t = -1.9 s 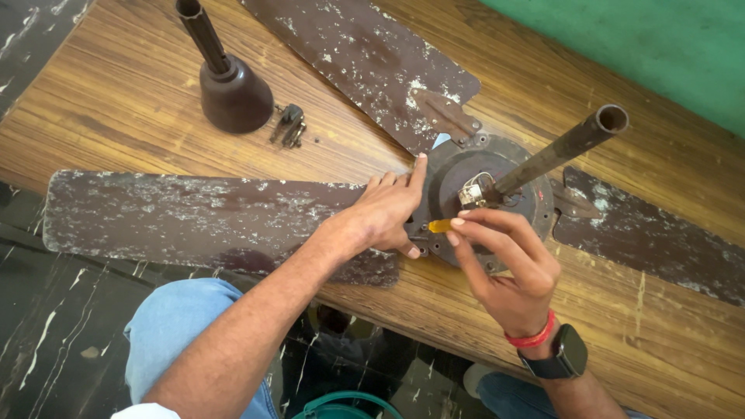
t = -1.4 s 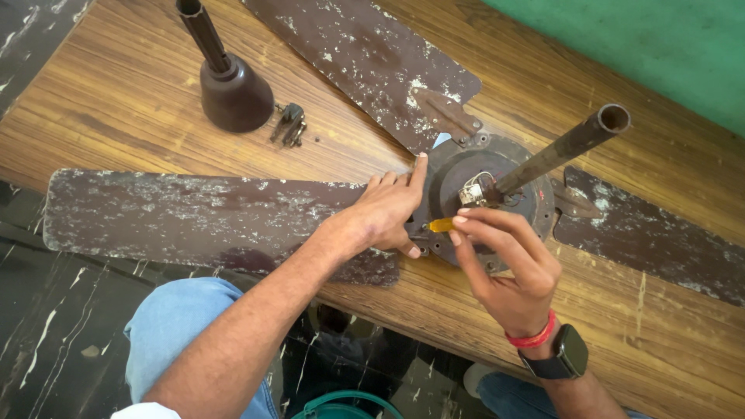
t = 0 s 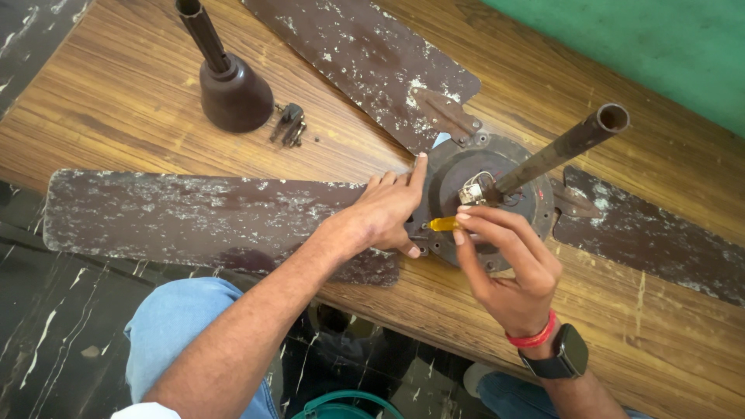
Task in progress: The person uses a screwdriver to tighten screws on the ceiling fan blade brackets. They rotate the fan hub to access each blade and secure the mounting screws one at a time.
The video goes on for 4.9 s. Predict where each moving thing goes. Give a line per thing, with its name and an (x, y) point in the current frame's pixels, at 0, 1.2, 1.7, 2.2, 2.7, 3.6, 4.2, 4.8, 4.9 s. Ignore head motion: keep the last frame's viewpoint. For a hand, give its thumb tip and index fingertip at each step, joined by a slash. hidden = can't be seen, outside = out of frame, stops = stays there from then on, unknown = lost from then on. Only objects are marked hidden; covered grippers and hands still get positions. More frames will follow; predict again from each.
left hand: (418, 263)/(418, 157) (418, 263)/(418, 157) (417, 262)/(418, 156) (416, 261)/(418, 155) (414, 257)/(418, 152) (419, 239)/(427, 218) stops

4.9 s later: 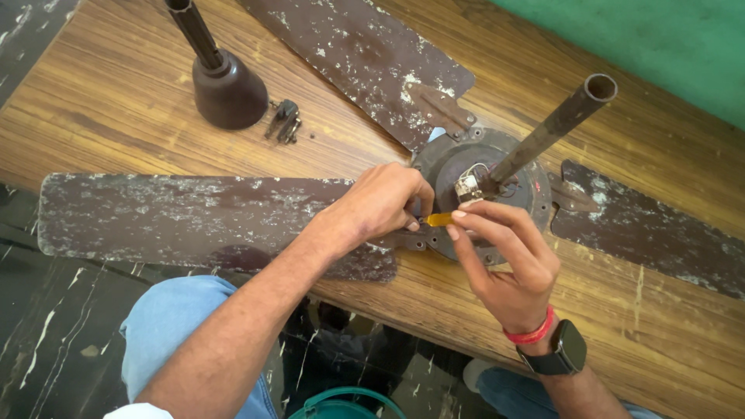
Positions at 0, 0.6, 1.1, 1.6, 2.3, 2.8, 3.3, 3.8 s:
yellow screwdriver: (440, 219) (440, 218) (440, 219) (440, 218) (442, 218) (445, 217) (448, 223) (456, 236)
right hand: (456, 227)/(462, 212) (458, 229)/(461, 213) (450, 230)/(459, 211) (454, 225)/(462, 208) (457, 225)/(465, 207) (456, 229)/(465, 208) (458, 229)/(468, 210) (477, 245)/(485, 226)

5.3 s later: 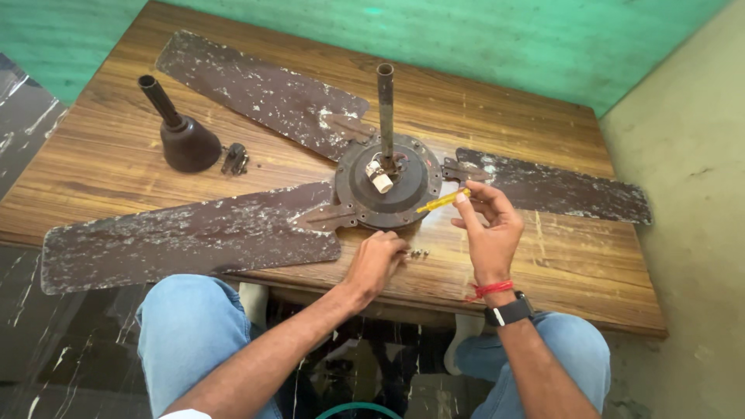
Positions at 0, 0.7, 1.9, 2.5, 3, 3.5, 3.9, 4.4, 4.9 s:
yellow screwdriver: (443, 200) (452, 176) (385, 123) (381, 121) (379, 117) (377, 116) (370, 117) stops
left hand: (401, 260)/(407, 249) (407, 200)/(361, 161) (414, 197)/(357, 150) (413, 188)/(360, 147) stops
right hand: (460, 198)/(466, 184) (463, 169)/(473, 152) (389, 117)/(395, 112) (383, 117)/(388, 106) (377, 115)/(383, 106) (375, 120)/(381, 91) (373, 123)/(373, 95) (372, 120)/(372, 104) (370, 124)/(370, 105)

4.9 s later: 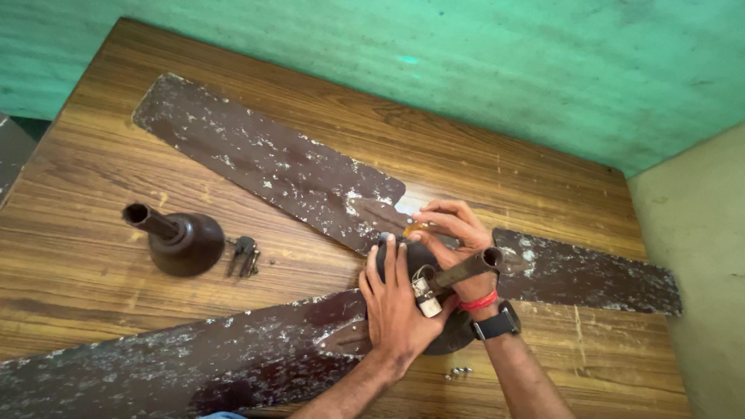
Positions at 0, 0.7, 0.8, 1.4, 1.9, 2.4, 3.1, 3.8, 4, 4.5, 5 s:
right hand: (415, 234)/(418, 214) (421, 226)/(423, 210) (424, 224)/(429, 207) (427, 223)/(427, 208) (428, 221)/(427, 204) (423, 220)/(423, 206) (428, 218)/(423, 203) (423, 222)/(425, 205) (425, 218)/(426, 203) stops

